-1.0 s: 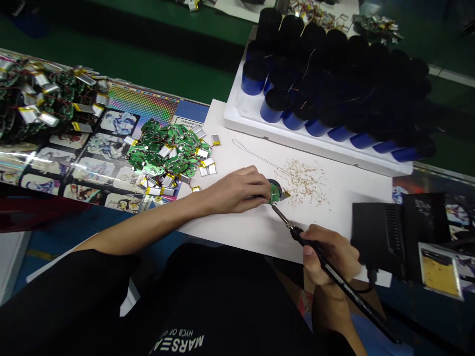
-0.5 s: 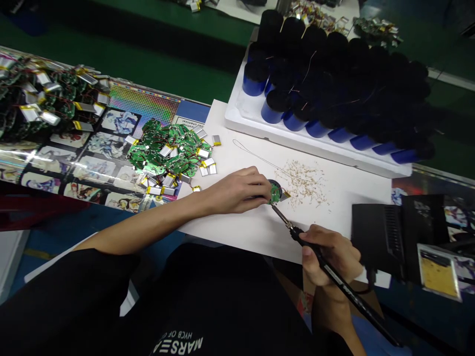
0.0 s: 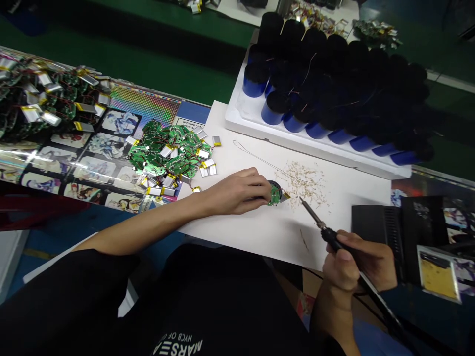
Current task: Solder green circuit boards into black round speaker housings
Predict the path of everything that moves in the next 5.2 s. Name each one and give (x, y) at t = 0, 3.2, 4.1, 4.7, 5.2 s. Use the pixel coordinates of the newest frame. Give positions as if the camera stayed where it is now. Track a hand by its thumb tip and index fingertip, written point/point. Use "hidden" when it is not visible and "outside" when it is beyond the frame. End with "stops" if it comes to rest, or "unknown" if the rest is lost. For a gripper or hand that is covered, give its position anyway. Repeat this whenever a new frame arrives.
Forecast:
black soldering iron: (343, 251) hidden (327, 229) (328, 225) (336, 226)
round black and blue speaker housing: (274, 191) (163, 38) stops
green circuit board with battery: (274, 195) (178, 42) stops
round black and blue speaker housing: (275, 108) (275, 103) (266, 201) stops
left hand: (268, 202)/(269, 205) (281, 112)/(281, 96) (258, 210)/(263, 198) (197, 125)/(200, 127) (195, 133)/(193, 135)

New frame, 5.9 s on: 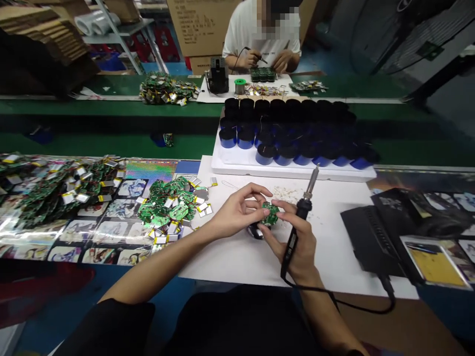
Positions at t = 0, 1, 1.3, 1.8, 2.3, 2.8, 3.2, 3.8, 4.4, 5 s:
black soldering iron: (299, 220) (286, 230) (282, 229) (278, 229) (286, 222) (289, 220) (284, 221) (284, 220) (282, 222) (313, 228)
green circuit board with battery: (269, 213) (263, 227) (258, 225) (256, 226) (256, 228) (255, 228) (255, 226) (256, 224) (254, 227) (257, 224)
left hand: (272, 211)/(268, 196) (259, 219)/(254, 218) (257, 217)/(252, 218) (259, 218)/(254, 219) (260, 226)/(258, 226) (260, 224)/(256, 223) (260, 226)/(255, 224) (258, 225)/(255, 222) (258, 226)/(256, 220) (253, 226)/(252, 229)
right hand: (262, 228)/(277, 216) (260, 238)/(268, 222) (257, 236)/(263, 223) (254, 233)/(259, 221) (263, 225)/(267, 219) (262, 223)/(273, 219) (260, 225)/(268, 221) (260, 225)/(267, 219) (260, 227)/(263, 222) (305, 228)/(301, 214)

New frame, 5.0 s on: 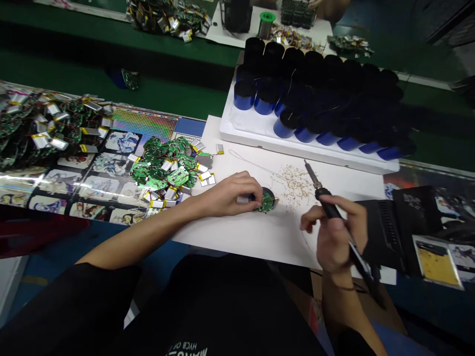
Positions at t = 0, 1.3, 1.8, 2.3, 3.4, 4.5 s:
black soldering iron: (335, 217) (325, 225) (325, 225) (331, 224) (293, 207) (323, 260)
right hand: (325, 214)/(323, 199) (305, 221)/(302, 214) (303, 220)/(300, 214) (313, 219)/(309, 212) (270, 213)/(273, 200) (307, 244)/(308, 241)

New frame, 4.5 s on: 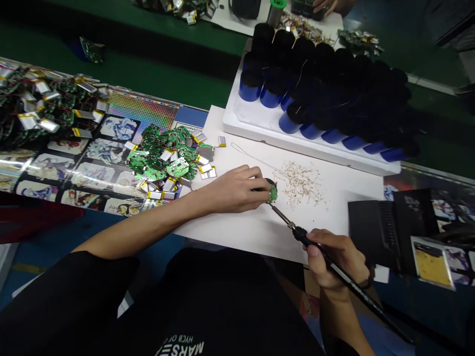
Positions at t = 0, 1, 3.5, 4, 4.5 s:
black soldering iron: (323, 257) (319, 254) hidden (334, 237) (332, 238)
round black and blue speaker housing: (269, 189) (268, 188) (167, 71) stops
green circuit board with battery: (272, 194) (273, 193) (165, 62) stops
left hand: (264, 197)/(265, 198) (264, 198)/(266, 199) (250, 86)/(245, 77) unknown

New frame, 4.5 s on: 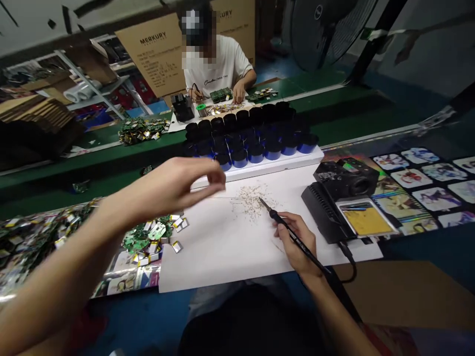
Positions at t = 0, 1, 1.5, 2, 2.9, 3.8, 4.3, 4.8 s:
black soldering iron: (291, 234) (288, 229) (282, 221) (289, 223) (243, 208) (256, 208) (240, 222) (244, 214)
round black and blue speaker housing: (223, 161) (220, 205) (223, 222) (223, 222) (223, 222) (220, 216) stops
green circuit board with battery: hidden hidden hidden hidden (223, 207) (240, 210) (221, 224) (220, 224)
right hand: (279, 223)/(279, 215) (275, 223)/(282, 215) (270, 218)/(276, 216) (274, 223)/(275, 216) (223, 222)/(221, 208) (241, 221)/(241, 206) (229, 231)/(221, 222) (233, 227)/(227, 217)

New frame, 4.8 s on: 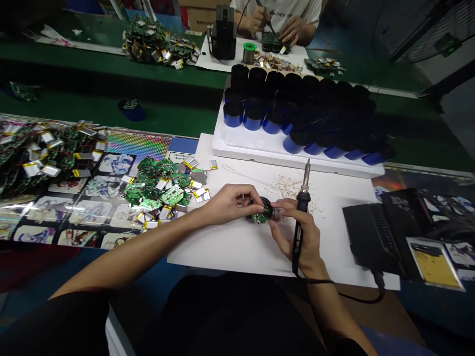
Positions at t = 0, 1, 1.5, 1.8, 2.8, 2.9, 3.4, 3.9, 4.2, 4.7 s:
black soldering iron: (301, 216) (299, 212) (295, 211) (297, 212) (343, 236) (342, 241) (321, 241) (320, 242) (320, 242) (328, 227)
left hand: (269, 210)/(260, 208) (268, 212)/(264, 212) (267, 210)/(264, 209) (264, 208)/(260, 209) (254, 213)/(256, 218) stops
right hand: (272, 222)/(280, 213) (270, 214)/(278, 210) (268, 214)/(275, 209) (270, 217)/(276, 210) (333, 229)/(334, 222) (331, 230)/(329, 230) (302, 234)/(302, 227) (299, 235)/(299, 228) (298, 233)/(298, 227) (321, 225)/(321, 210)

